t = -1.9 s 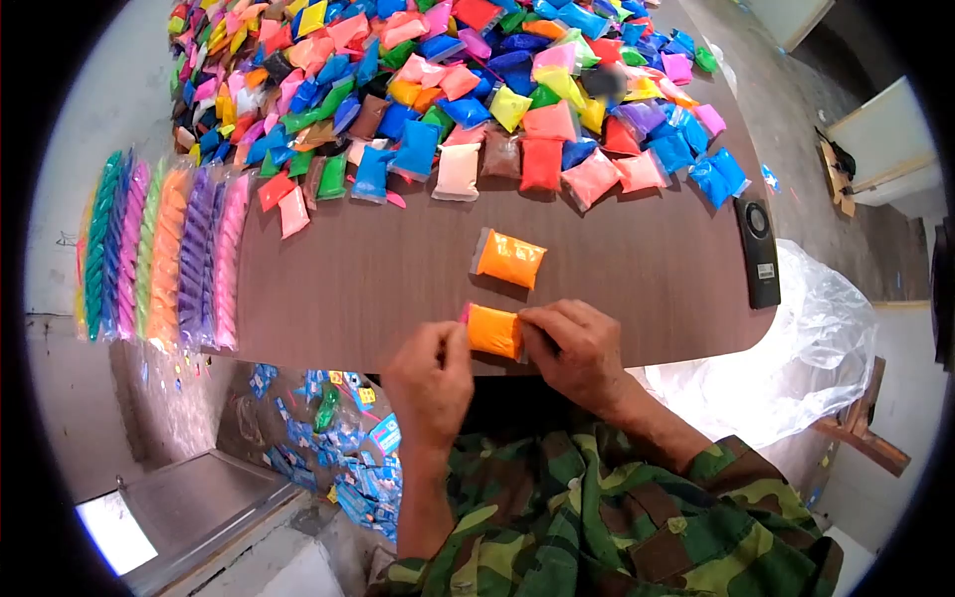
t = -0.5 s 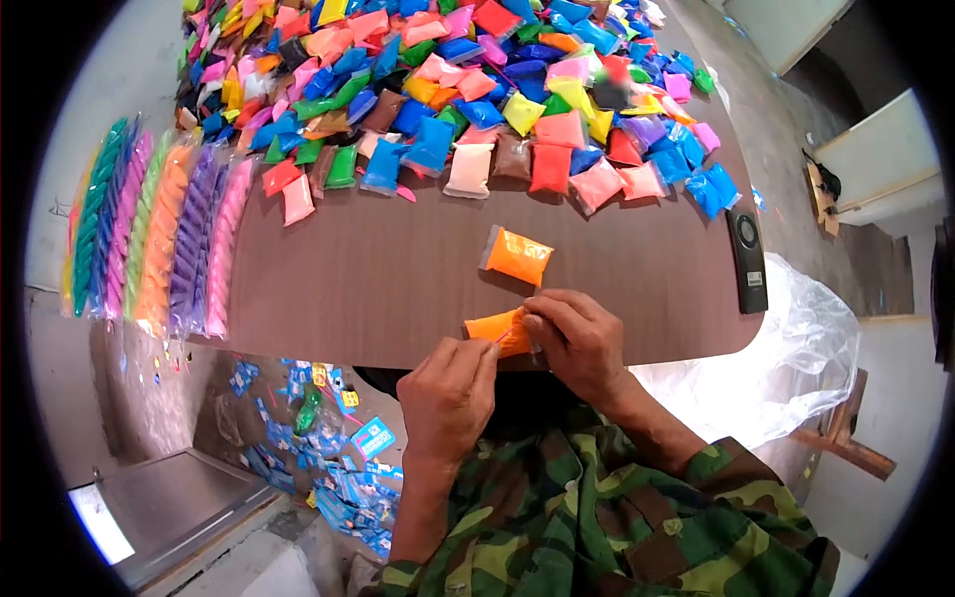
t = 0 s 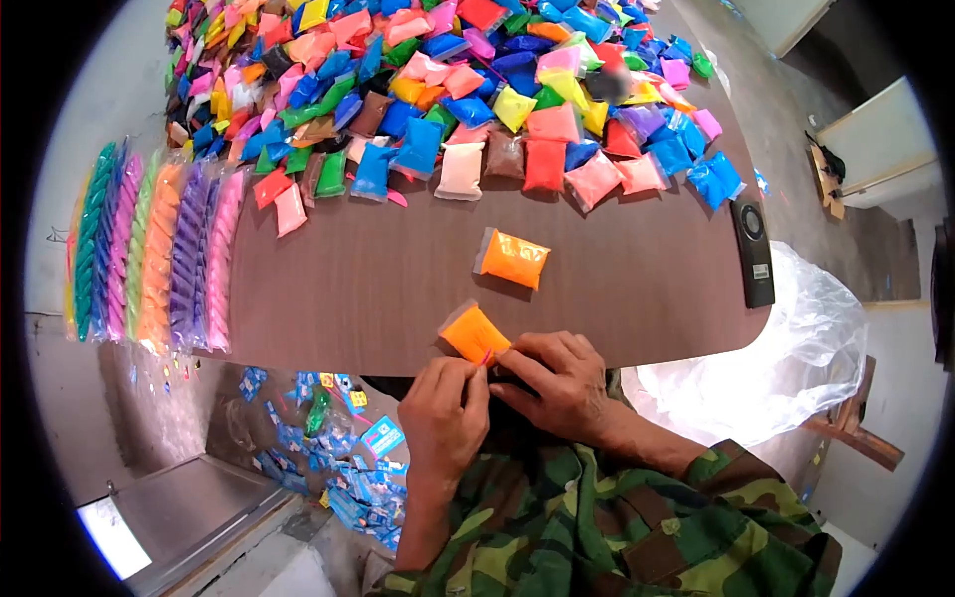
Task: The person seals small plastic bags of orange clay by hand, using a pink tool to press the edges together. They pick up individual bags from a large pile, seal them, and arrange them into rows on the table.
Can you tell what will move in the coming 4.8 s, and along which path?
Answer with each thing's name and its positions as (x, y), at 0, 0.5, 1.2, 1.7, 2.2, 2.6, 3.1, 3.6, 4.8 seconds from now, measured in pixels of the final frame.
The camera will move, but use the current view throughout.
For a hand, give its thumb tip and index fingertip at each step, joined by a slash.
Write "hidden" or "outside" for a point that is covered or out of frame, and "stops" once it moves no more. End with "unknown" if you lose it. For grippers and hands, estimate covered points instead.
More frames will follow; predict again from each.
orange clay bag: (475, 334) (469, 334) (471, 334) (470, 337) (443, 328) (349, 265) (332, 260) stops
orange clay bag: (513, 258) (513, 258) (513, 258) (513, 258) (513, 258) (513, 258) (515, 269) (516, 280) (518, 281)
pink plastic tool: (485, 363) (425, 326) (444, 305) (409, 291) (331, 288) (315, 295) (319, 298) (326, 297) (513, 282)
left hand: (482, 372)/(470, 374) (417, 336)/(415, 334) (437, 315)/(435, 313) (403, 300)/(397, 300) (330, 299)/(327, 304) (315, 305)/(315, 309) (321, 305)/(318, 310) (324, 306)/(323, 305) (505, 287)/(497, 285)
right hand: (502, 381)/(507, 356) (492, 367)/(490, 343) (493, 364)/(492, 341) (494, 368)/(493, 346) (449, 370)/(446, 339) (349, 298)/(348, 278) (413, 279)/(401, 252) (505, 303)/(496, 265) (522, 319)/(524, 294)

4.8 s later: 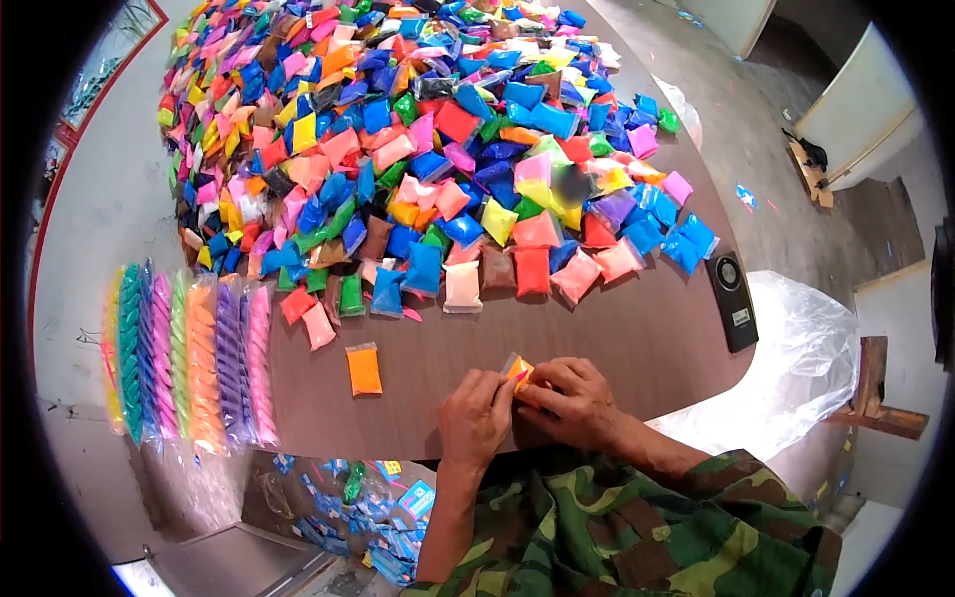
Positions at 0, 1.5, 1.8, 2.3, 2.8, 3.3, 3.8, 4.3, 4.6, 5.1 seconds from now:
pink plastic tool: (516, 379) (488, 360) (514, 392) (512, 396) (516, 396) (510, 393) (513, 385) (504, 398) (491, 396) (486, 392)
left hand: (510, 384)/(504, 382) (483, 367)/(478, 371) (508, 399)/(501, 401) (507, 402)/(498, 405) (505, 406)/(497, 409) (501, 403)/(493, 408) (508, 394)/(500, 398) (498, 406)/(492, 407) (490, 404)/(483, 409) (487, 402)/(479, 408)
right hand: (527, 407)/(526, 389) (528, 399)/(527, 384) (532, 393)/(530, 376) (530, 392)/(531, 374) (530, 392)/(531, 377) (530, 390)/(532, 377) (535, 385)/(534, 376) (533, 384)/(534, 376) (530, 385)/(527, 371) (517, 390)/(520, 370)

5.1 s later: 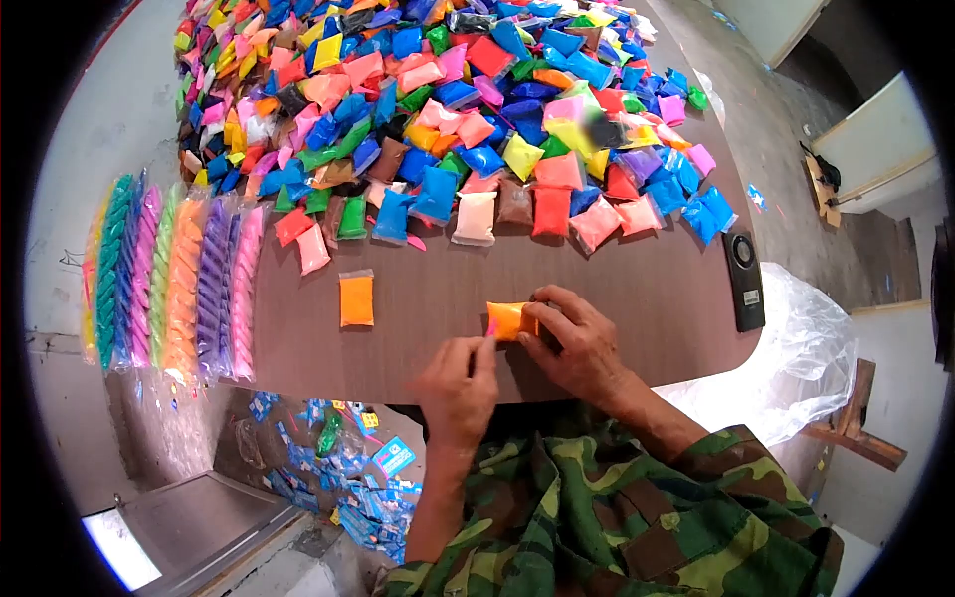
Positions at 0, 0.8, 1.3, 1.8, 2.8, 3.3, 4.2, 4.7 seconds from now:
orange clay bag: (510, 321) (510, 324) (516, 319) (516, 327) (512, 333) (520, 348) (514, 337) (518, 337)
pink plastic tool: (491, 331) (485, 316) (479, 317) (473, 318) (493, 334) (500, 348) (460, 336) (461, 319)
left hand: (490, 343)/(481, 349) (482, 326)/(476, 330) (504, 331)/(498, 330) (469, 330)/(461, 334) (487, 341)/(480, 346) (497, 357)/(488, 363) (458, 346)/(453, 356) (459, 329)/(453, 339)
right hand: (524, 333)/(530, 311) (523, 350)/(533, 304) (523, 346)/(535, 306) (524, 349)/(530, 309) (520, 341)/(518, 309) (526, 361)/(520, 327) (536, 355)/(525, 335) (536, 359)/(530, 338)

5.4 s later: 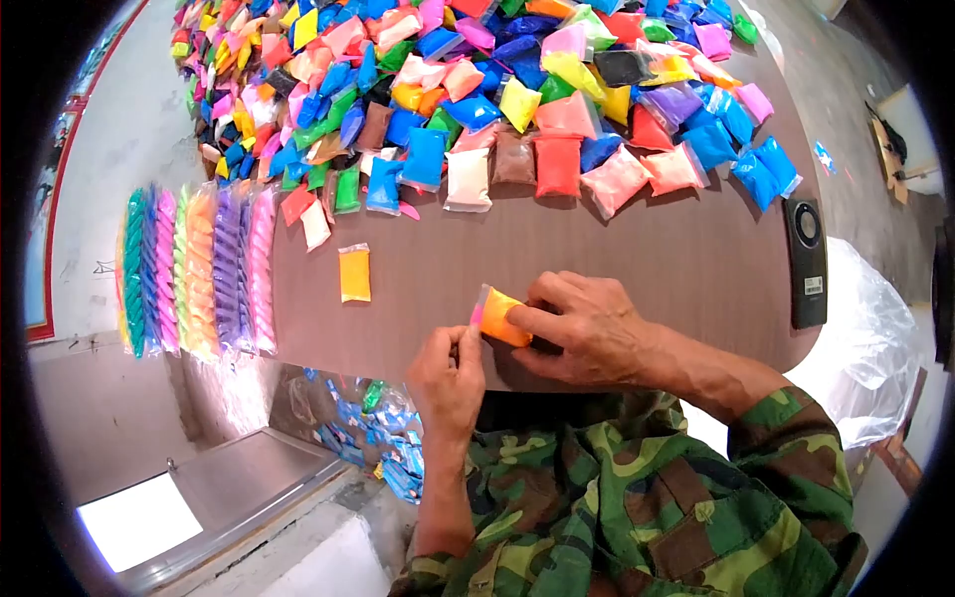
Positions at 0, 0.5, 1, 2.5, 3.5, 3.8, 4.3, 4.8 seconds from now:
orange clay bag: (503, 316) (503, 316) (505, 316) (479, 297) (388, 258) stops
pink plastic tool: (475, 321) (455, 314) (474, 320) (316, 309) (311, 312) (314, 312) (336, 314) (441, 298)
left hand: (472, 329)/(466, 337) (455, 327)/(448, 333) (466, 329)/(458, 336) (318, 319)/(319, 321) (314, 322)/(314, 323) (316, 321)/(315, 322) (334, 322)/(337, 329) (435, 308)/(426, 310)
right hand: (525, 348)/(523, 321) (523, 350)/(523, 320) (524, 352)/(528, 321) (466, 371)/(459, 297) (368, 331)/(367, 255) (380, 330)/(371, 267) (408, 337)/(397, 313) (541, 45)/(549, 19)

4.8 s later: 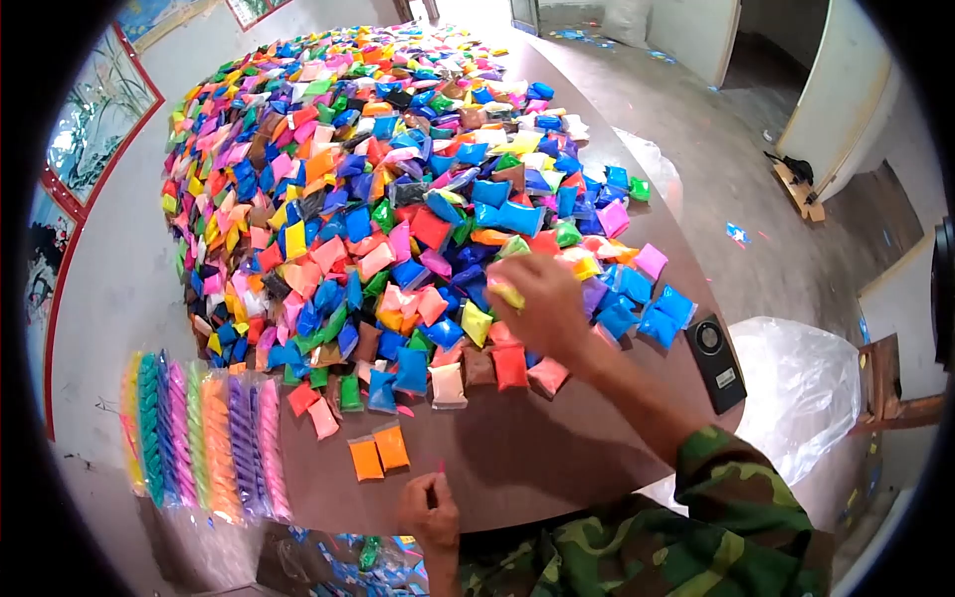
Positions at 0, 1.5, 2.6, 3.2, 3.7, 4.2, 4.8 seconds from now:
pink plastic tool: (442, 470) (427, 490) (424, 487) (468, 482) (465, 487) stops
orange clay bag: (491, 237) (428, 435) (419, 436) (476, 478) (463, 502) (502, 517) (507, 513)
left hand: (439, 477)/(432, 479) (421, 499)/(417, 504) (419, 501)/(418, 503) (461, 493)/(454, 486) (463, 513)/(471, 504) (505, 530)/(502, 522) (504, 534)/(500, 525)
right hand: (490, 294)/(494, 274) (444, 484)/(421, 447) (434, 460)/(414, 449) (492, 503)/(481, 491) (490, 535)/(484, 510) (510, 524)/(491, 515) (515, 530)/(500, 520)

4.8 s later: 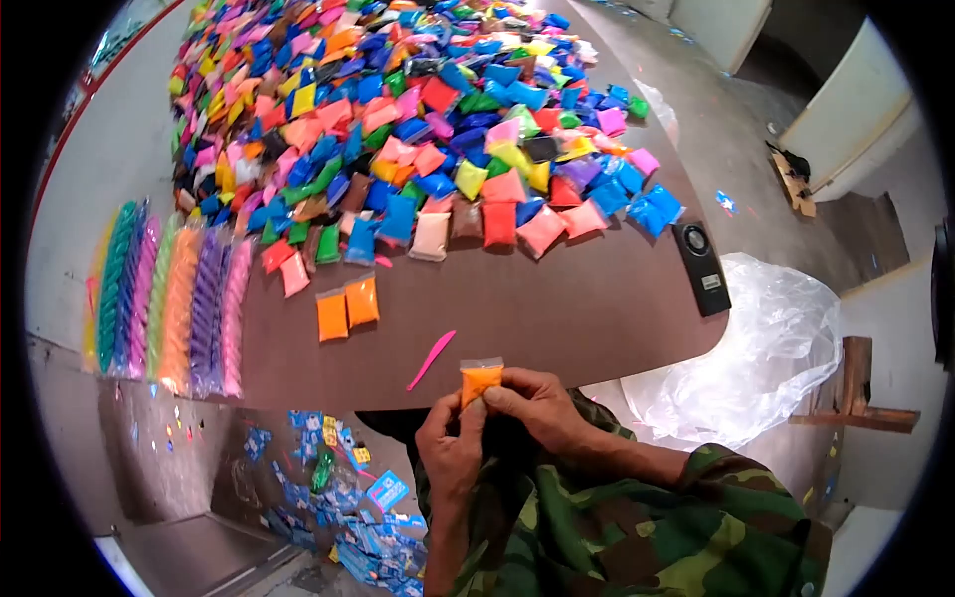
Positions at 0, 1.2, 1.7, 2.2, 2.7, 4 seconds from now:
orange clay bag: (479, 384) (459, 428) (448, 429) (446, 430) (434, 425) (434, 458)
left hand: (475, 402)/(472, 394) (450, 430)/(449, 422) (444, 437)/(443, 439) (444, 449)/(442, 437) (437, 449)/(439, 440) (426, 477)/(427, 462)
right hand: (490, 392)/(473, 384) (460, 420)/(453, 414) (449, 432)/(444, 422) (450, 436)/(444, 425) (443, 428)/(435, 421) (447, 460)/(435, 444)

